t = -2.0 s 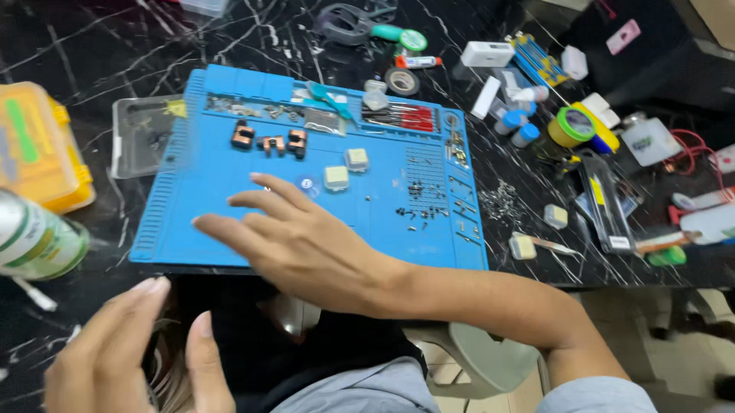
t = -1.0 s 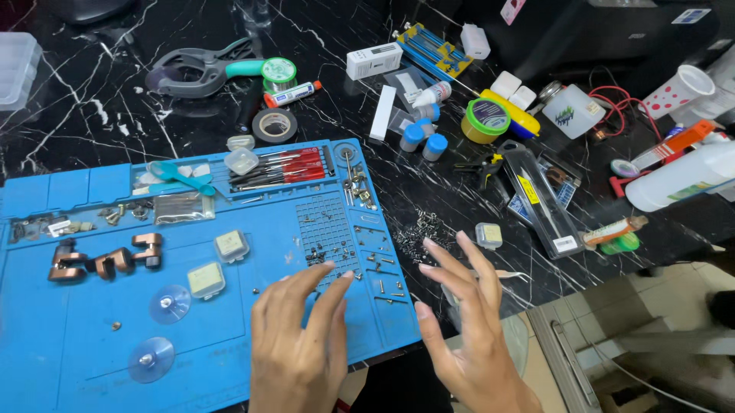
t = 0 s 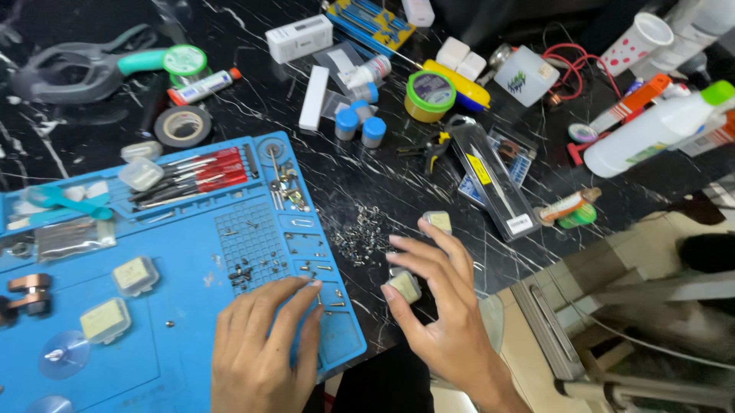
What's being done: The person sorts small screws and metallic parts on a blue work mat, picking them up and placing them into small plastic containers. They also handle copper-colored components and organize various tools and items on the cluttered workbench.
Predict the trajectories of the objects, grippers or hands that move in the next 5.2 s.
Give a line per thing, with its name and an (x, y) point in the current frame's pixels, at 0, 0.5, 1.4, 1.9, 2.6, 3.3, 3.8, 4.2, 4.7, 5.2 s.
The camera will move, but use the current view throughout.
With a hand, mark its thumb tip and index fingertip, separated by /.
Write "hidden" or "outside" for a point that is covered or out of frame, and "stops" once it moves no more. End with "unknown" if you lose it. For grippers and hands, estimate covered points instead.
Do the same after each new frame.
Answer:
small clear container with yellow label: (436, 223) (437, 224) (368, 259) (197, 365) (81, 304) outside hidden hidden hidden hidden
small clear container with yellow label: (402, 287) (402, 287) (272, 340) outside outside outside outside outside outside outside
left hand: (319, 308)/(320, 287) (351, 309)/(347, 286) (277, 359)/(207, 308) outside outside outside outside outside outside outside
right hand: (391, 285)/(392, 261) (444, 239)/(445, 207) (359, 291)/(367, 229) (195, 408)/(181, 341) (90, 327)/(67, 286) outside outside outside outside outside

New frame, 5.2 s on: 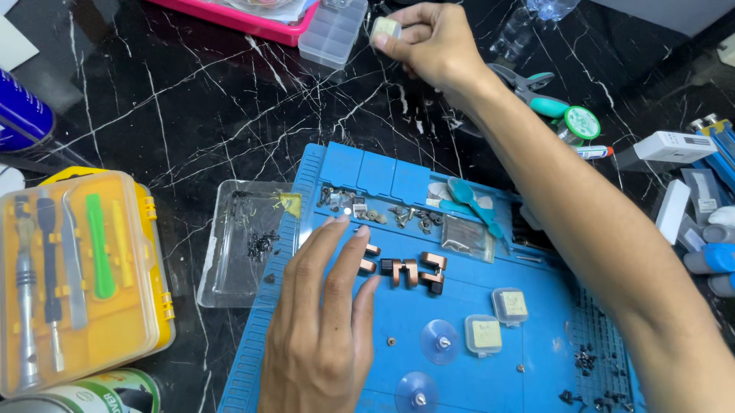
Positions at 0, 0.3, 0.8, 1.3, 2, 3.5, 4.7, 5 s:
small clear container with yellow label: (385, 31) (372, 15) (369, 10) (366, 5) (367, 7) (370, 1) (361, 3) (361, 5)
left hand: (381, 279)/(365, 233) (382, 279)/(373, 241) (385, 290)/(379, 250) (384, 290)/(380, 255) (383, 289)/(382, 258) (381, 291)/(386, 268) (379, 289)/(388, 271) (384, 294)/(390, 274)
right hand: (373, 41)/(383, 29) (364, 25)/(381, 15) (362, 1)/(381, 21) (355, 12)/(386, 16) (349, 14)/outside (354, 11)/outside (336, 14)/outside (331, 15)/outside

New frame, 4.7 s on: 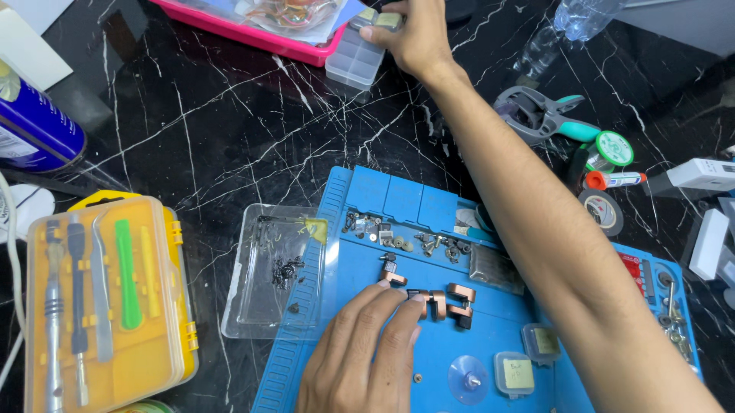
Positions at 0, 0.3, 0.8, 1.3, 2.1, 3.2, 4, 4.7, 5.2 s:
small clear container with yellow label: (542, 342) (542, 342) (542, 342) (542, 342) (542, 342) (542, 342) (583, 323) (519, 304) (394, 50)
left hand: (412, 319)/(423, 301) (417, 325)/(425, 305) (412, 329)/(419, 308) (413, 327)/(415, 303) (411, 330)/(413, 307) (421, 326)/(423, 304) (606, 406)/(615, 347) (514, 335)/(521, 297) (425, 306)/(435, 268)
right hand: (363, 31)/(385, 5) (359, 33)/outside (368, 65)/(415, 8) (350, 81)/outside (349, 93)/(407, 10) (441, 161)/(442, 81) (591, 353)/(572, 281) (540, 349)/(520, 243) (379, 59)/(411, 30)

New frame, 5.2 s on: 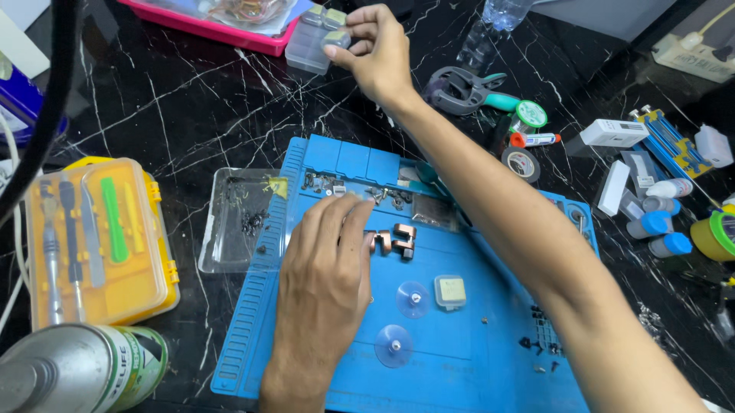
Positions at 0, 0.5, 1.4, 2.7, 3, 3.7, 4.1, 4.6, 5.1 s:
small clear container with yellow label: (336, 40) (309, 28) hidden hidden (308, 30) stops
small clear container with yellow label: (450, 291) (450, 291) (450, 291) (341, 29) (329, 31) hidden hidden hidden hidden
left hand: (367, 239)/(368, 202) (349, 235)/(365, 210) (365, 240)/(377, 224) (356, 239)/(369, 225) (346, 237)/(366, 226) (367, 242)/(382, 234) (431, 324)/(440, 287) (398, 308)/(433, 280) (408, 307)/(444, 280)
right hand: (324, 48)/(349, 23) (307, 40)/(310, 19) (464, 305)/(446, 259) (326, 39)/(347, 39) (323, 43)/(338, 30) (427, 123)/(445, 123) (588, 302)/(597, 272) (606, 350)/(607, 318) (599, 347)/(598, 318)

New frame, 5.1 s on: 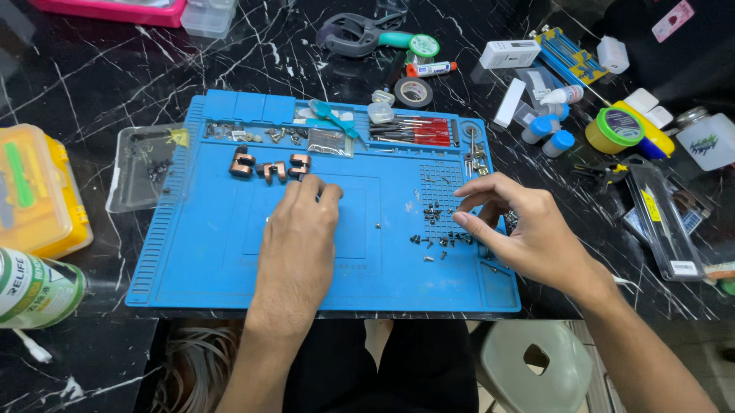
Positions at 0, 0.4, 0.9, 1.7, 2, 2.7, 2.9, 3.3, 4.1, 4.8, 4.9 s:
clear suction cup: hidden hidden hidden (498, 210) (508, 203) (500, 213) (489, 224) (301, 208) (300, 248) hidden hidden
left hand: (304, 221)/(334, 194) (320, 224)/(336, 198) (309, 228)/(331, 217) (492, 204)/(501, 203) (515, 194)/(512, 189) (503, 209)/(518, 202) (496, 218)/(514, 214) (312, 198)/(320, 187) (289, 248)/(310, 226) (386, 221)/(405, 175) (438, 230)/(454, 184)
right hand: (458, 222)/(457, 198) (465, 207)/(459, 184) (494, 212)/(495, 190) (506, 215)/(511, 192) (509, 208)/(517, 183) (520, 216)/(518, 213) (518, 221)/(510, 217) (495, 231)/(488, 216) (479, 226)/(474, 222) (517, 223)/(513, 219) (531, 224)/(527, 220)

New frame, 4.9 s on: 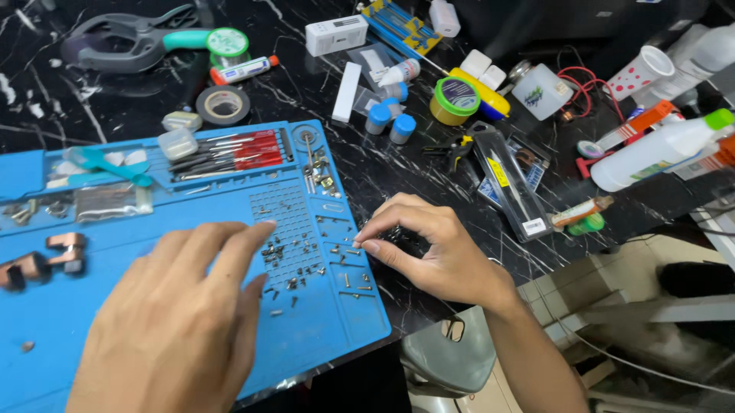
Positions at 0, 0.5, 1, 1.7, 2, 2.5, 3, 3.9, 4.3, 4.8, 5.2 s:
yellow jar with green lid: (454, 101) (454, 101) (453, 103) (407, 113) (404, 118) stops
white printed cardboard box: (336, 34) (336, 34) (336, 34) (336, 34) (331, 32) outside (336, 29) (315, 54) stops
yellow and blue screwdriver: (483, 96) (483, 96) (483, 96) (453, 99) (471, 102) (476, 106) (479, 102) (466, 107) stops
small translucent parts case: (177, 143) (177, 143) (177, 143) (177, 143) (177, 143) (177, 143) (177, 143) (177, 143) (177, 143) (170, 152) (119, 195)
left hand: (261, 287)/(264, 225) (418, 181)/(419, 146) (457, 123)/(454, 99) (403, 119)/(401, 107) (310, 50)/(332, 28) outside (313, 46)/(309, 29) (312, 187)/(297, 157) (82, 117)/(88, 92) (187, 158)/(174, 142) (102, 190)/(136, 187)
right hand: (363, 246)/(359, 243) (449, 191)/(449, 181) (484, 156)/(495, 126) (462, 128)/(465, 92) (482, 120)/(482, 102) (476, 122)/(492, 113) (478, 121)/(490, 110) (364, 177)/(355, 147) (378, 191)/(372, 156) (281, 166)/(273, 139) (161, 143)/(161, 129)

